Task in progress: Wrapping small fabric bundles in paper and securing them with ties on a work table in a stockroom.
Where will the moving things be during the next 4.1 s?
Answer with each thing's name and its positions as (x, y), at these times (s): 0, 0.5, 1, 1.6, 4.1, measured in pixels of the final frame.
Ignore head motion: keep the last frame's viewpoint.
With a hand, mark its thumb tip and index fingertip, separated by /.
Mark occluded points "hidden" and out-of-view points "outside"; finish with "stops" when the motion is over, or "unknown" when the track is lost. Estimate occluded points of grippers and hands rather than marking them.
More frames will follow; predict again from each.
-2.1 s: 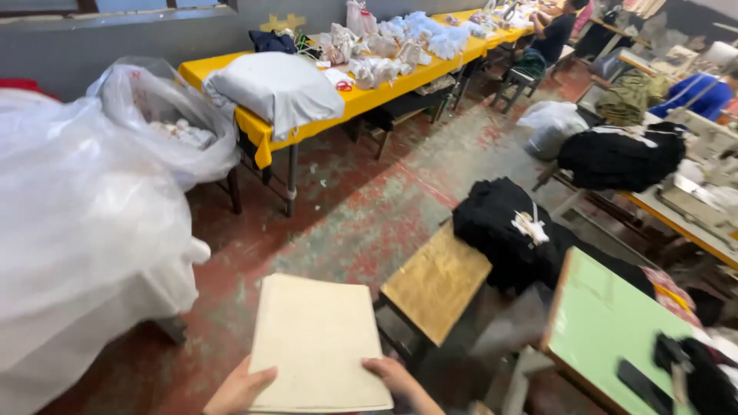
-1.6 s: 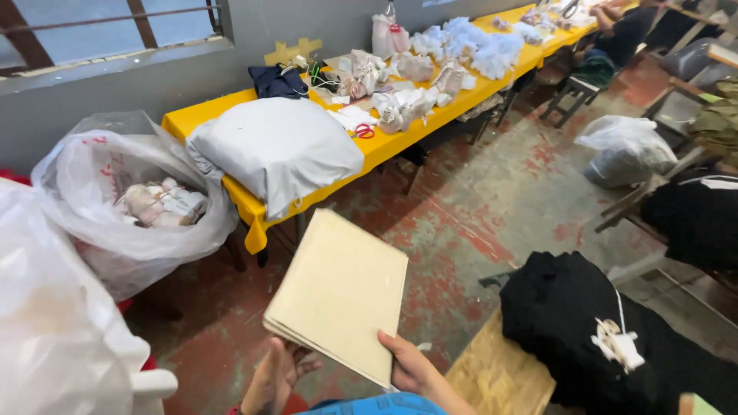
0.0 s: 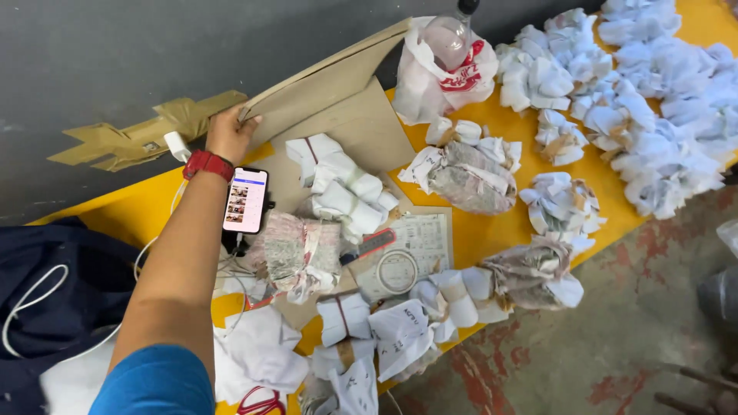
stack of tan cardboard sheets: (323, 78) (303, 75) (313, 99) stops
left hand: (256, 120)/(257, 104) (267, 112)/(239, 101) (199, 237)/(198, 222) outside unknown

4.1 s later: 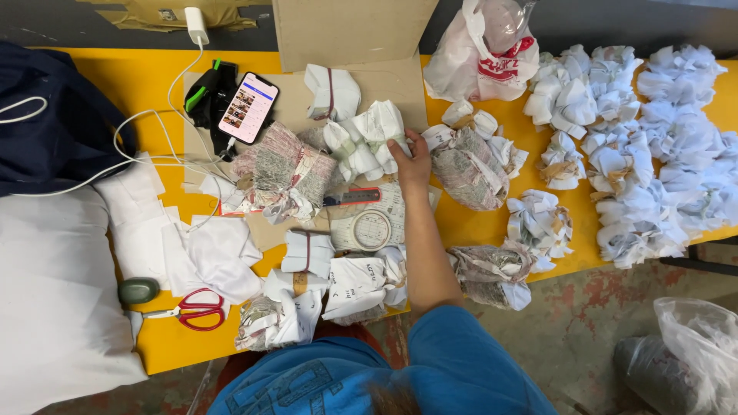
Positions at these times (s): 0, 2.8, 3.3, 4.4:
long white fabric strip: hidden (205, 391) (194, 407) (191, 409)
right hand: (390, 140)/(405, 131) (373, 124)/(374, 114) (307, 211)/(304, 210) (285, 215)/(276, 203)

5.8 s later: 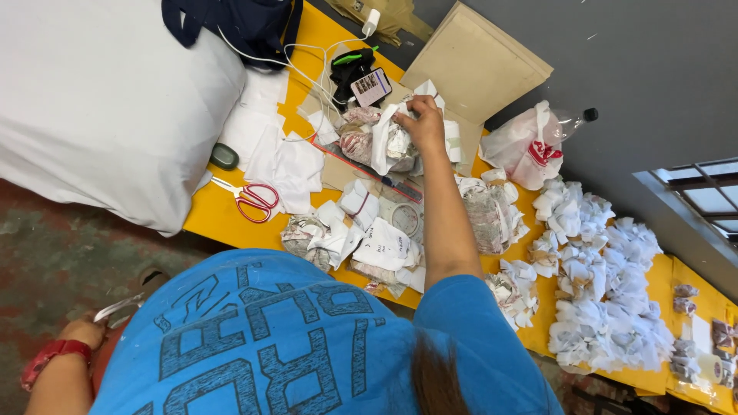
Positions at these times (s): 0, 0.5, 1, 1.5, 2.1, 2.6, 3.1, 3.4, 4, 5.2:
long white fabric strip: (119, 307) (126, 298) (123, 310) (125, 306) (113, 307) (118, 292) (145, 255) (190, 227) (149, 165) (93, 86)
left hand: (110, 314)/(111, 317) (116, 309)/(117, 309) (118, 320)/(117, 319) (118, 317)/(117, 317) (122, 310)/(110, 308) (109, 298)/(106, 301) (133, 257)/(132, 252) (72, 253)/(97, 237) outside outside
right hand: (393, 114)/(402, 109) (395, 132)/(393, 116) (390, 129)/(386, 118) (388, 128)/(385, 112) (434, 185)/(440, 180) (397, 212)/(397, 205) (308, 212)/(310, 200) (96, 273)/(98, 243) (243, 171)/(251, 162) (258, 231)/(269, 223)

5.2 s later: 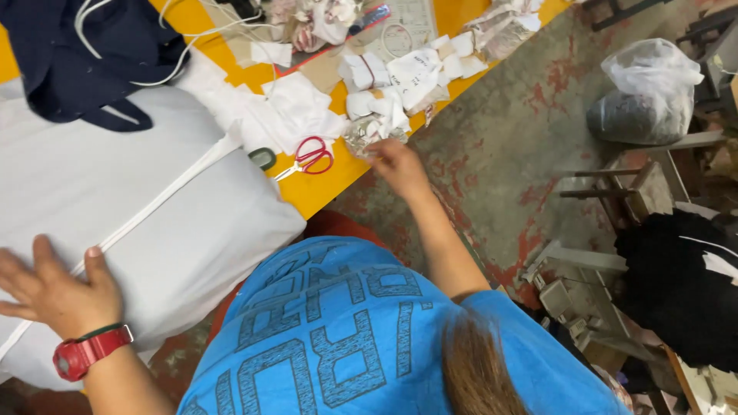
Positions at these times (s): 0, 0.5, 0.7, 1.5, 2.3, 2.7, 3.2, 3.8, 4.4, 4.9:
fabric bundle with handwritten white label: (415, 78) (415, 78) (414, 78) (418, 75) (415, 83) (441, 78) (391, 51) (163, 196) (156, 200) (183, 171)
left hand: (96, 251)/(45, 238) (366, 153)/(363, 130) (402, 130)/(398, 109) (401, 118)/(395, 104) (373, 142)/(365, 127) (321, 170)/(313, 153) (236, 193)/(221, 175) (163, 226)/(118, 216) (175, 228)/(111, 220) (164, 147)/(106, 135)
right hand: (370, 160)/(368, 149) (427, 92)/(432, 77) (446, 71)/(450, 60) (428, 91)/(443, 59) (414, 102)/(436, 68) (458, 81)/(452, 74) (417, 61)/(392, 53) (180, 228)/(184, 162) (242, 196)/(227, 165) (387, 104)/(383, 92)

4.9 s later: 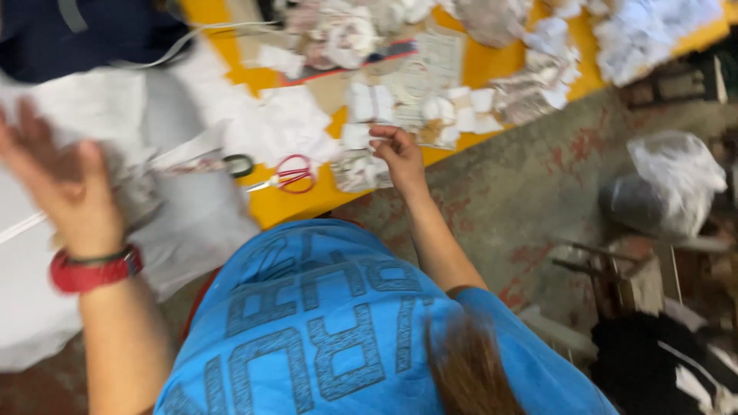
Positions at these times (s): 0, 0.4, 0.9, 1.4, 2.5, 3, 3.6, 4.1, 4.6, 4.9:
fabric bundle with handwritten white label: (110, 173) (126, 179) (140, 184) stops
gray tied fabric bundle: (344, 32) (344, 32) (344, 32) (344, 32) (344, 32) (344, 32) (344, 32) (344, 32) (350, 13) (353, 11)
right hand: (377, 145)/(376, 132) (463, 128)/(465, 121) (418, 146)/(420, 127) (393, 179)/(392, 125) (389, 182)/(384, 137) (460, 112)/(476, 90) (458, 108)/(467, 92) (404, 53)/(423, 10) (361, 26)/outside (362, 23)/outside

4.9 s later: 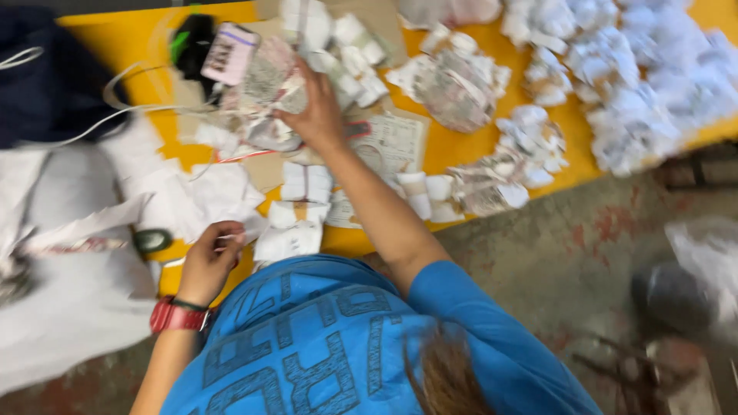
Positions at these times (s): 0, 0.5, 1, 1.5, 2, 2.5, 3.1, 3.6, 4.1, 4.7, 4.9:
gray tied fabric bundle: (271, 101) (272, 187) (283, 195) (279, 216) (275, 204) (276, 92) (280, 107) stops
small gray tied fabric bundle: (487, 184) (487, 184) (487, 184) (487, 181) (492, 182) (492, 194) (495, 187) (508, 183) (494, 188) (490, 185) (490, 180)
left hand: (240, 237)/(240, 229) (288, 219)/(233, 159) (280, 221)/(250, 179) (275, 227)/(255, 194) (276, 212)/(251, 184) (276, 107)/(237, 78) (455, 158)/(452, 143) (514, 191)/(521, 180) (502, 185)/(501, 175) (510, 194)/(461, 173) (521, 193)/(468, 165)
right hand: (274, 114)/(299, 56) (282, 208)/(302, 156) (307, 218)/(317, 162) (509, 195)/(515, 175) (503, 195)/(541, 178) (505, 247)/(530, 231) (525, 192)/(525, 188) (530, 187)/(533, 170) (515, 191)/(515, 171) (508, 192)/(502, 176) (490, 202)/(486, 179)

